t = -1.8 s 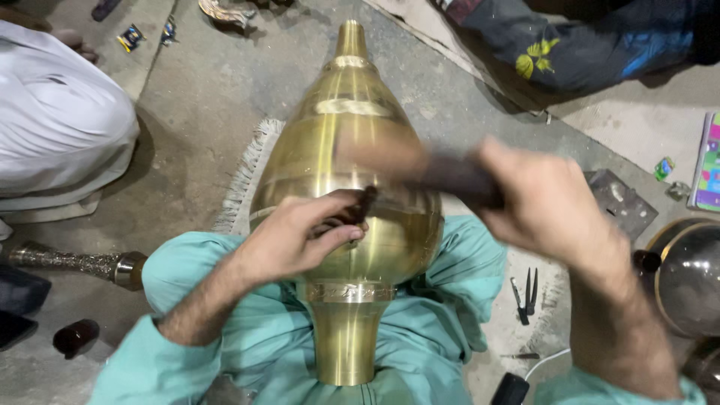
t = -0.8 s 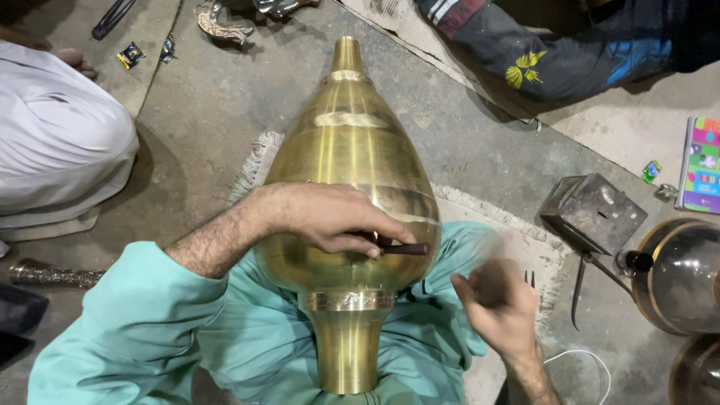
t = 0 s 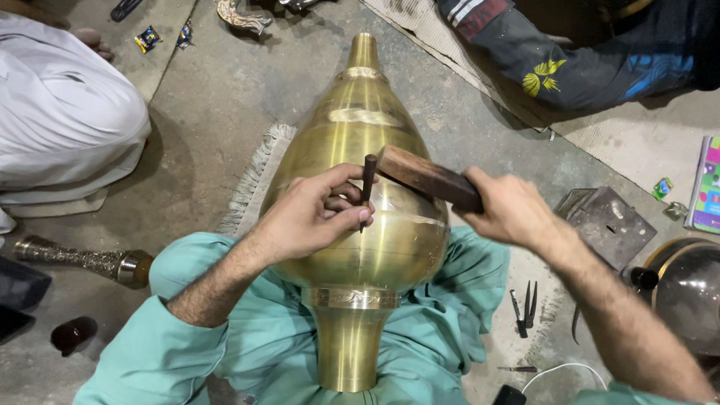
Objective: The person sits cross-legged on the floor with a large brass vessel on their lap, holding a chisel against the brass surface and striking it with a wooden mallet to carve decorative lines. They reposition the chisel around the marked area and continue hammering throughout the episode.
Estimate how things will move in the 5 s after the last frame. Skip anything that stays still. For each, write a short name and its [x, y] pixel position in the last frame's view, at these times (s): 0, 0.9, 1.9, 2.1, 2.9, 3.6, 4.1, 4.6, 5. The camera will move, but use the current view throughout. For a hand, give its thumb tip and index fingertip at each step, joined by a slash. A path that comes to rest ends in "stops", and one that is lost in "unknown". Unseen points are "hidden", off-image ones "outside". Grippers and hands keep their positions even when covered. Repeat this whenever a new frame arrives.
wooden mallet: [430, 179] [458, 74] [442, 123] [457, 80] [444, 141] [439, 150] [424, 163] [491, 111] [473, 138]
dark metal chisel: [367, 189] [368, 189] [373, 189] [374, 193] [377, 199] [375, 204] [375, 207] [377, 213] [374, 213]
left hand: [365, 214]/[372, 178] [366, 211]/[371, 175] [371, 214]/[377, 177] [370, 217]/[377, 178] [374, 224]/[378, 191] [372, 227]/[375, 196] [371, 229]/[375, 198] [371, 239]/[375, 200] [370, 238]/[375, 203]
right hand: [463, 207]/[468, 184] [458, 146]/[470, 121] [461, 168]/[460, 138] [456, 161]/[464, 133] [466, 168]/[467, 148] [466, 177]/[461, 156] [472, 190]/[468, 163] [460, 190]/[475, 170] [466, 174]/[483, 165]

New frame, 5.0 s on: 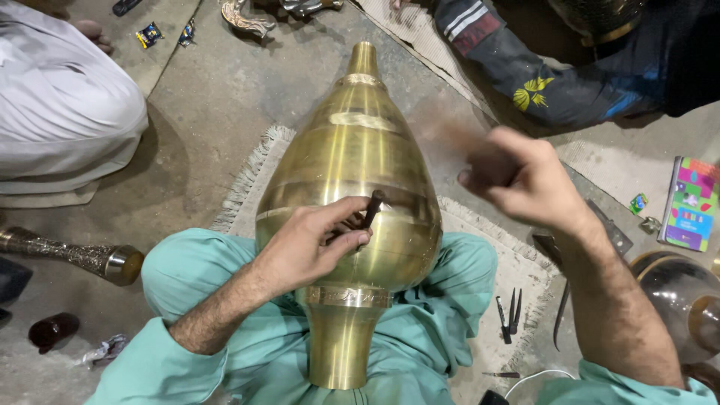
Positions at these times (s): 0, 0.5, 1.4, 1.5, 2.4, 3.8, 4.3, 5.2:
wooden mallet: [467, 146] [481, 136] [428, 195] [514, 124] [452, 277] [521, 314] [453, 294] [446, 275]
dark metal chisel: [370, 215] [370, 218] [361, 228] [369, 225] [415, 243] [408, 273] [402, 271] [398, 268]
left hand: [365, 239]/[371, 205] [366, 243]/[369, 206] [361, 249]/[370, 229] [362, 248]/[368, 215] [395, 258]/[425, 238] [377, 272]/[411, 272] [373, 273]/[405, 271] [372, 272]/[401, 267]
right hand: [459, 180]/[476, 173] [459, 175]/[476, 168] [465, 196]/[455, 182] [461, 184]/[472, 173] [422, 304]/[433, 292] [447, 288]/[465, 284] [443, 286]/[457, 283] [441, 291]/[455, 277]

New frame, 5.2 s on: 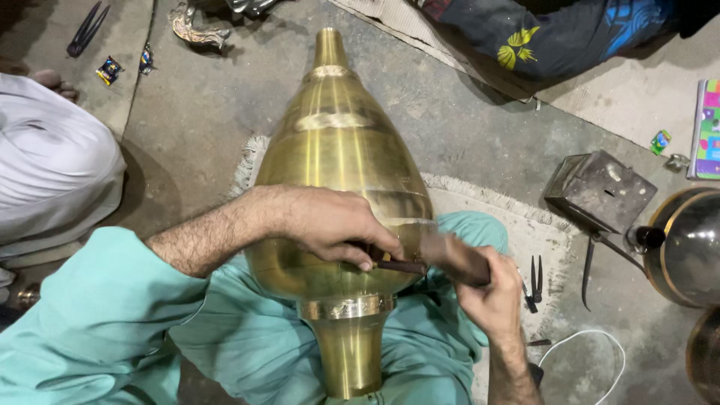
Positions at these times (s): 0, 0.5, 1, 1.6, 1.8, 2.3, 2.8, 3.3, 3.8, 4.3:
wooden mallet: [456, 258] [448, 251] [551, 268] [500, 270] [458, 265] [457, 263] [455, 274] [481, 273] [557, 273] [495, 265]
dark metal chisel: [397, 267] [391, 263] [389, 265] [383, 268] [387, 268] [392, 266] [390, 271] [388, 270] [382, 264] [386, 264]
left hand: [371, 276]/[400, 265] [368, 276]/[408, 262] [366, 276]/[399, 263] [357, 277]/[387, 265] [358, 277]/[384, 264] [366, 276]/[399, 263] [364, 278]/[398, 270] [359, 276]/[389, 268] [358, 275]/[388, 262] [362, 273]/[395, 259]
right hand: [454, 274]/[465, 259] [460, 275]/[468, 256] [465, 264]/[485, 252] [457, 257]/[479, 246] [465, 257]/[474, 249] [469, 266]/[472, 247] [446, 263]/[466, 255] [451, 260]/[470, 250] [464, 252]/[486, 237] [450, 252]/[471, 238]

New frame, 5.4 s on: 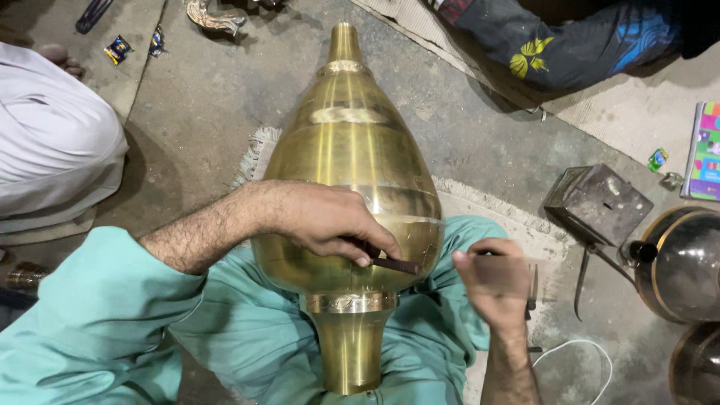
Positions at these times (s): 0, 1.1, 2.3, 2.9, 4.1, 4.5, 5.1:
wooden mallet: [499, 273] [487, 260] [550, 157] [460, 191] [462, 194] [456, 200] [495, 190]
dark metal chisel: [393, 264] [383, 260] [398, 212] [396, 214] [391, 219] [388, 221] [388, 227]
left hand: [366, 271]/[397, 262] [357, 266]/[390, 253] [384, 233]/[404, 202] [378, 236]/[399, 207] [371, 241]/[391, 214] [370, 243]/[390, 214] [370, 249]/[395, 218]
right hand: [458, 258]/[477, 248] [451, 249]/[470, 236] [484, 203]/[492, 192] [474, 209]/[479, 196] [471, 208]/[470, 191] [468, 218]/[471, 203] [472, 221]/[493, 208]

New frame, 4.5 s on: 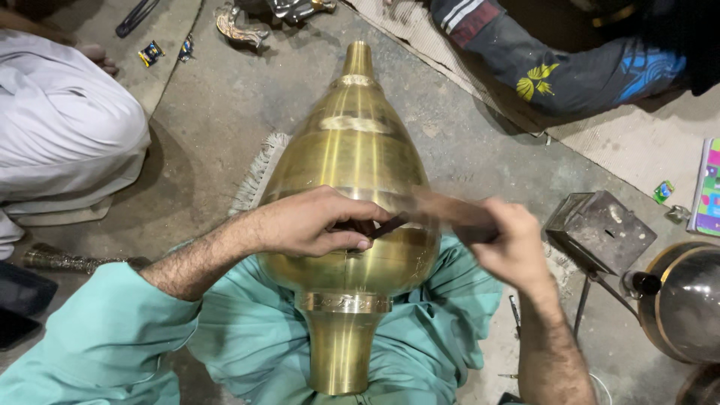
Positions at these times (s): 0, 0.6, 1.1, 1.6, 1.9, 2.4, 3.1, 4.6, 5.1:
wooden mallet: [456, 214] [495, 207] [539, 201] [538, 196] [440, 219] [436, 226] [415, 180] [285, 83] [322, 151]
dark metal chisel: [386, 227] [385, 232] [383, 236] [379, 239] [371, 239] [367, 244] [314, 210] stops
left hand: [367, 247]/[389, 221] [366, 252]/[393, 224] [364, 255]/[391, 229] [361, 258]/[388, 232] [358, 261]/[377, 239] [351, 262]/[376, 238] [330, 229]/[323, 208] [330, 230]/[315, 198] [330, 228]/[317, 196]
right hand: [466, 233]/[470, 218] [470, 236]/[492, 224] [483, 224]/[486, 215] [472, 221]/[481, 207] [474, 220]/[471, 211] [476, 225]/[469, 211] [460, 189]/[457, 168] [360, 114]/[355, 71] [387, 123]/[376, 108]

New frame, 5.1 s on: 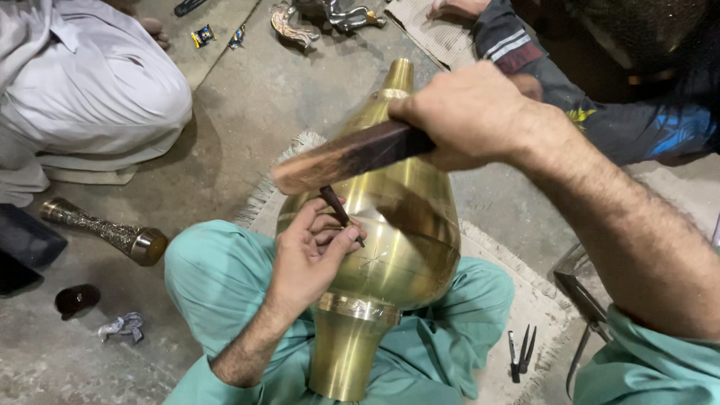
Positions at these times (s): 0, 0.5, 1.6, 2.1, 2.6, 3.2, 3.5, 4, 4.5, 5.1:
wooden mallet: [356, 156] [346, 145] [351, 162] [345, 128] [356, 117] [388, 178] [365, 115] [360, 108] [356, 112] [370, 199]
dark metal chisel: [340, 213] [339, 213] [344, 219] [348, 224] [350, 225] [353, 235] [351, 231] [355, 234] [353, 235] [359, 241]
left hand: [350, 232]/[342, 199] [351, 233]/[343, 203] [356, 240]/[350, 213] [359, 243]/[353, 221] [361, 246]/[355, 223] [365, 254]/[358, 224] [364, 251]/[354, 218] [365, 254]/[357, 223] [365, 257]/[357, 232] [369, 257]/[363, 238]
right hand: [424, 140]/[416, 124] [414, 139]/[415, 122] [424, 150]/[419, 135] [409, 151]/[409, 123] [414, 160]/[413, 127] [448, 192]/[445, 162] [418, 164]/[410, 133] [411, 168]/[417, 136] [418, 173]/[409, 136] [436, 188]/[431, 162]

